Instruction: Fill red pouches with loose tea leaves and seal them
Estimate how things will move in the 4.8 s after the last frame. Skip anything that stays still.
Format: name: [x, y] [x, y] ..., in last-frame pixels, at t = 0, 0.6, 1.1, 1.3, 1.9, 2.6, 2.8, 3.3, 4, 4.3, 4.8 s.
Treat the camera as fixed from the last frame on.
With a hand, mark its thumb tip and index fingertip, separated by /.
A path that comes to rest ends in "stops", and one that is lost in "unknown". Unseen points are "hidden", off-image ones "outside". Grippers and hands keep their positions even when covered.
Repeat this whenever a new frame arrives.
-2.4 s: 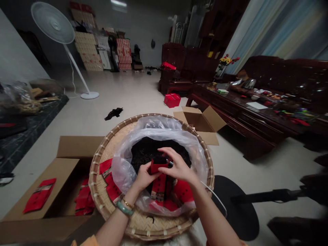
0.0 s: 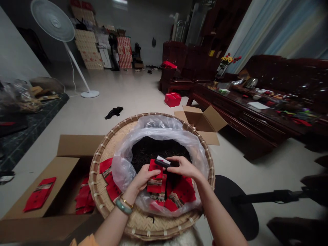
red tea pouch: [156, 176] [157, 179] [157, 180] [156, 180] [155, 182] [153, 181] [153, 181] [154, 169] stops
black corded heat sealer: [165, 163] [162, 165] [161, 163] [163, 164] [162, 164] [161, 164] [160, 164] [161, 153] stops
left hand: [162, 171]/[163, 168] [163, 173]/[164, 169] [160, 167]/[162, 166] [154, 159]/[160, 160] [154, 159]/[159, 161] [153, 158]/[158, 161] [153, 158]/[158, 160] [155, 147]/[160, 150] [154, 148]/[158, 150] [155, 148]/[158, 151] [159, 156]/[160, 151]
right hand: [168, 169]/[166, 159] [165, 169]/[161, 163] [164, 168]/[160, 162] [163, 168]/[158, 163] [162, 169]/[158, 163] [161, 168]/[158, 163] [160, 167]/[157, 162] [161, 157]/[158, 152] stops

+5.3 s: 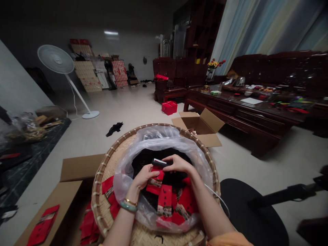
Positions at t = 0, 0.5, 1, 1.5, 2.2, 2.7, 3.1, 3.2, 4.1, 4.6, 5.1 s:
red tea pouch: [155, 180] [153, 176] [156, 189] [147, 161] [101, 197] stops
red tea pouch: [165, 202] [165, 202] [165, 202] [165, 202] [164, 206] [164, 210] [163, 209] [162, 209] [162, 207] [164, 202] [164, 203]
black corded heat sealer: [162, 163] [178, 168] [183, 175] stops
left hand: [162, 173]/[162, 169] [156, 164]/[156, 166] [158, 169]/[158, 175] [147, 165]/[153, 162] [164, 192]/[163, 184] [163, 196]/[163, 186] [162, 195]/[162, 186] [161, 194]/[161, 185] [155, 181]/[158, 177] [162, 185]/[160, 176] [160, 186]/[159, 177]
right hand: [164, 171]/[160, 164] [181, 173]/[178, 163] [160, 171]/[160, 174] [160, 151]/[159, 147] [167, 191]/[165, 186] [168, 193]/[166, 190] [167, 191]/[161, 187] [167, 191]/[161, 187] [167, 189]/[161, 185] [166, 185]/[161, 180] [166, 186]/[160, 181]

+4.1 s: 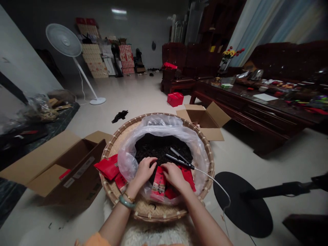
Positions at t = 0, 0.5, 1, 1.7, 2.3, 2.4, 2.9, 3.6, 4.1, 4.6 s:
red tea pouch: [159, 184] [161, 180] [161, 181] [161, 181] [155, 170] [154, 170] [153, 170] [153, 171] [155, 170] [153, 168]
left hand: [155, 163]/[157, 161] [160, 167]/[160, 160] [159, 168]/[158, 161] [160, 169]/[161, 162] [159, 162]/[164, 164] [159, 159]/[165, 166] [162, 160]/[164, 167] [162, 160]/[166, 167] [162, 159]/[164, 168] [159, 157]/[162, 166]
right hand: [165, 171]/[160, 168] [164, 168]/[160, 163] [164, 169]/[159, 164] [164, 168]/[162, 167] [166, 166]/[165, 169] [166, 166]/[164, 169] [163, 165]/[159, 163] [161, 167]/[161, 169] [158, 172]/[159, 172] [161, 164]/[159, 168]

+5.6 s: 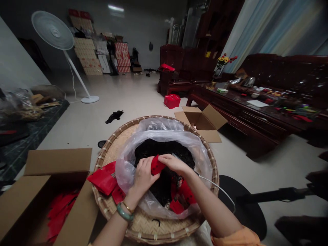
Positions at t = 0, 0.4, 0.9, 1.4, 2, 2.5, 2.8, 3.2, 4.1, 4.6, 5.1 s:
red tea pouch: [156, 167] [147, 162] [149, 162] [148, 163] [149, 162] [150, 162] [150, 162] [148, 165] [151, 164] [154, 164] [153, 166]
left hand: [157, 171]/[155, 157] [152, 164]/[147, 154] [152, 165]/[148, 155] [152, 165]/[147, 155] [153, 165]/[148, 155] [154, 164]/[150, 153] [154, 164]/[150, 153] [154, 164]/[147, 155] [155, 165]/[148, 154] [157, 167]/[154, 160] [159, 171]/[157, 162]
right hand: [156, 159]/[155, 166] [161, 168]/[158, 157] [162, 187]/[155, 168] [162, 176]/[157, 164] [163, 156]/[163, 152] [160, 156]/[155, 149] [156, 160]/[150, 151] [160, 158]/[156, 150] [156, 167]/[156, 159] [160, 164]/[158, 158] [171, 155]/[167, 151]

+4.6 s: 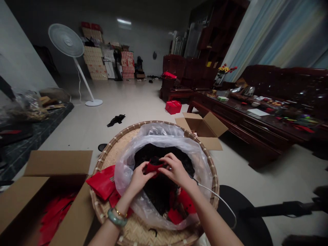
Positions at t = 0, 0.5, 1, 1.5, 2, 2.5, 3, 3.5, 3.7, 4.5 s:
red tea pouch: [153, 169] [152, 171] [153, 173] [153, 175] [156, 172] [156, 172] [155, 176] [155, 176] [154, 176] [157, 179]
right hand: [160, 169]/[158, 163] [171, 161]/[167, 156] [153, 184]/[150, 175] [152, 186]/[152, 178] [160, 172]/[159, 166] [163, 173]/[162, 168] [162, 180]/[160, 172] [158, 181]/[155, 174] [158, 181]/[156, 178] [160, 169]/[162, 167]

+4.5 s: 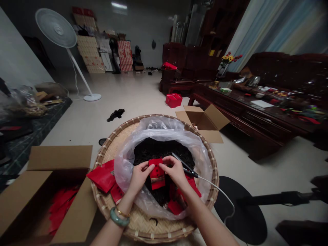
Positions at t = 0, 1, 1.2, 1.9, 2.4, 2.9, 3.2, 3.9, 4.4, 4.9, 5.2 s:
red tea pouch: [157, 173] [157, 181] [156, 172] [153, 173] [153, 171] [155, 174] [155, 174] [157, 179] stops
black corded heat sealer: [185, 167] [185, 167] [185, 167] [185, 167] [185, 167] [185, 167] [185, 167] [185, 167] [185, 167] [177, 162] [176, 162]
left hand: [155, 165]/[156, 162] [157, 170]/[159, 168] [160, 179]/[160, 169] [154, 176]/[158, 169] [158, 175]/[159, 168] [160, 178]/[156, 175] [160, 178]/[157, 176] [160, 173]/[160, 173] [160, 170]/[161, 171] [160, 173]/[161, 170] [161, 176]/[162, 170]
right hand: [160, 163]/[161, 161] [159, 169]/[160, 170] [160, 167]/[161, 166] [151, 179]/[151, 174] [167, 152]/[164, 149] [158, 170]/[159, 164] [157, 175]/[160, 171] [160, 169]/[162, 170] [157, 166]/[159, 167] [175, 168]/[175, 155] [177, 167]/[177, 157]

